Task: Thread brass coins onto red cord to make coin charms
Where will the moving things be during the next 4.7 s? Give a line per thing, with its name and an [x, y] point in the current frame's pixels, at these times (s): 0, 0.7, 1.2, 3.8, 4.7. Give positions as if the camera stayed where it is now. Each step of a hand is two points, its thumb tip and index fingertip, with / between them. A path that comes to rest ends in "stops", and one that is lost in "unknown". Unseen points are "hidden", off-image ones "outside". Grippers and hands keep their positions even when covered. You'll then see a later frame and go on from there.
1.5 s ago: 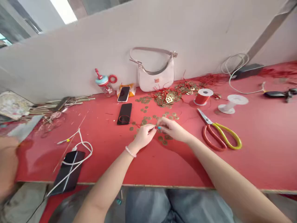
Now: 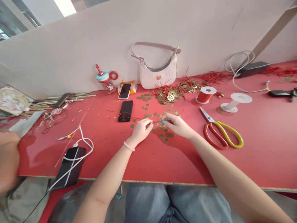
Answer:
red and yellow scissors: [219, 128] [219, 128] [219, 128] hidden [191, 164]
length of red cord: [157, 122] [151, 112] [147, 111] [153, 123] [151, 124]
left hand: [153, 123]/[153, 126] [124, 110]/[122, 118] [111, 109]/[111, 116] [163, 128]/[164, 131] [162, 131]/[162, 135]
right hand: [163, 122]/[164, 124] [175, 112]/[176, 113] [179, 109]/[179, 110] unknown

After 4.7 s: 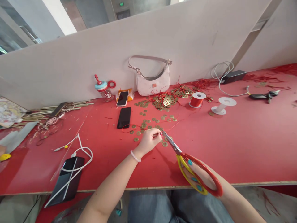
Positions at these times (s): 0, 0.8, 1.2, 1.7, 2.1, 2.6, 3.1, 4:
red and yellow scissors: [189, 164] [191, 165] [189, 164] [199, 139] [205, 126] [208, 128] stops
length of red cord: [149, 129] [148, 129] [147, 129] [140, 128] [139, 123] [137, 123] [137, 122] [131, 121]
left hand: [161, 135]/[161, 139] [161, 134]/[163, 136] [161, 135]/[164, 137] [157, 127]/[158, 133] [153, 125]/[155, 131] [147, 121]/[149, 128] [126, 116]/[129, 123] [141, 117]/[141, 123]
right hand: [186, 162]/[189, 173] [190, 165]/[193, 178] [188, 165]/[187, 173] unknown

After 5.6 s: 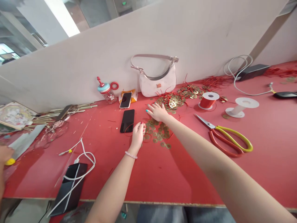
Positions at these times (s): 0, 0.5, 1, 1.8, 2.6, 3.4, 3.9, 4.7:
length of red cord: [134, 126] [134, 126] [135, 126] [143, 125] stops
bunch of loose brass coins: [155, 125] [155, 129] [163, 136] stops
left hand: [144, 122]/[144, 128] [144, 122]/[142, 128] [147, 126]/[146, 125] [155, 129]/[155, 129] stops
right hand: [146, 111]/[147, 106] [153, 132]/[151, 121] [162, 131]/[157, 128] [163, 126]/[161, 127] [162, 129]/[160, 128] stops

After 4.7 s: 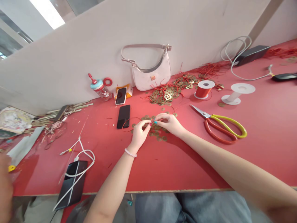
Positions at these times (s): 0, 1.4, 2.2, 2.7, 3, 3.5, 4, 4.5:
length of red cord: [139, 120] [164, 89] [156, 118] [154, 140] [155, 139] [157, 107] [155, 128] [156, 126]
brass coin: [152, 123] [155, 128] [158, 128] [153, 127] [153, 126] [126, 125] hidden hidden
left hand: [150, 124]/[152, 122] [154, 128]/[158, 129] [157, 130]/[158, 124] [156, 129]/[155, 121] [154, 127]/[156, 128] [123, 119]/[125, 122] [147, 127]/[151, 124] [150, 126]/[154, 124]
right hand: [155, 122]/[154, 123] [174, 35]/[173, 39] [153, 99]/[154, 100] [151, 119]/[153, 119] [155, 118]/[156, 119] [192, 95]/[191, 95] [169, 124]/[168, 122] [167, 126]/[167, 126]

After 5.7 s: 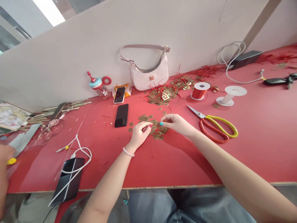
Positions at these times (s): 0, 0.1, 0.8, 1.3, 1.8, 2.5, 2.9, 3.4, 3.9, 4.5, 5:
length of red cord: [153, 126] [154, 127] [152, 127] [151, 125] [152, 125] [153, 126] [153, 129] [151, 123] [157, 135] [152, 130] [151, 123]
brass coin: [159, 123] [159, 123] [160, 122] [155, 125] [154, 124] [154, 126] [154, 128] [160, 125] hidden hidden hidden
left hand: [150, 126]/[153, 126] [150, 127]/[153, 126] [150, 127]/[152, 126] [149, 126]/[150, 125] [150, 127]/[152, 126] [152, 126]/[154, 127] [152, 128]/[155, 127] [139, 120]/[141, 120] [136, 117]/[137, 123] [149, 122]/[149, 122] [146, 122]/[146, 121]
right hand: [161, 124]/[161, 125] [160, 124]/[161, 125] [163, 122]/[157, 117] [159, 126]/[161, 128] [158, 128]/[160, 129] [156, 127]/[158, 129] [156, 131]/[157, 133] [163, 122]/[167, 128] [172, 114]/[172, 117] [159, 125]/[157, 124] [157, 125]/[156, 122]

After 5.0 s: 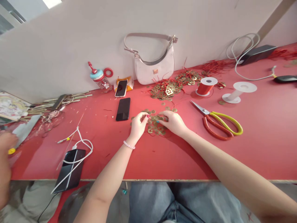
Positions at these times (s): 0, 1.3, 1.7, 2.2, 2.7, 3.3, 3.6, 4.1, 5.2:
length of red cord: [154, 118] [155, 124] [155, 124] [154, 122] [154, 123] [155, 122] [155, 122] [155, 122] [156, 125]
left hand: [149, 116]/[149, 116] [154, 118]/[155, 118] [155, 120]/[156, 119] [151, 118]/[152, 117] [152, 119]/[153, 118] [152, 119]/[154, 118] [152, 119]/[154, 118] [154, 118]/[155, 118] [146, 113]/[144, 114]
right hand: [160, 120]/[158, 116] [158, 121]/[157, 116] [158, 121]/[158, 116] [161, 122]/[162, 120] [160, 122]/[160, 120] [162, 119]/[161, 115] [161, 119]/[160, 115] [159, 120]/[158, 121] [166, 116]/[164, 115]

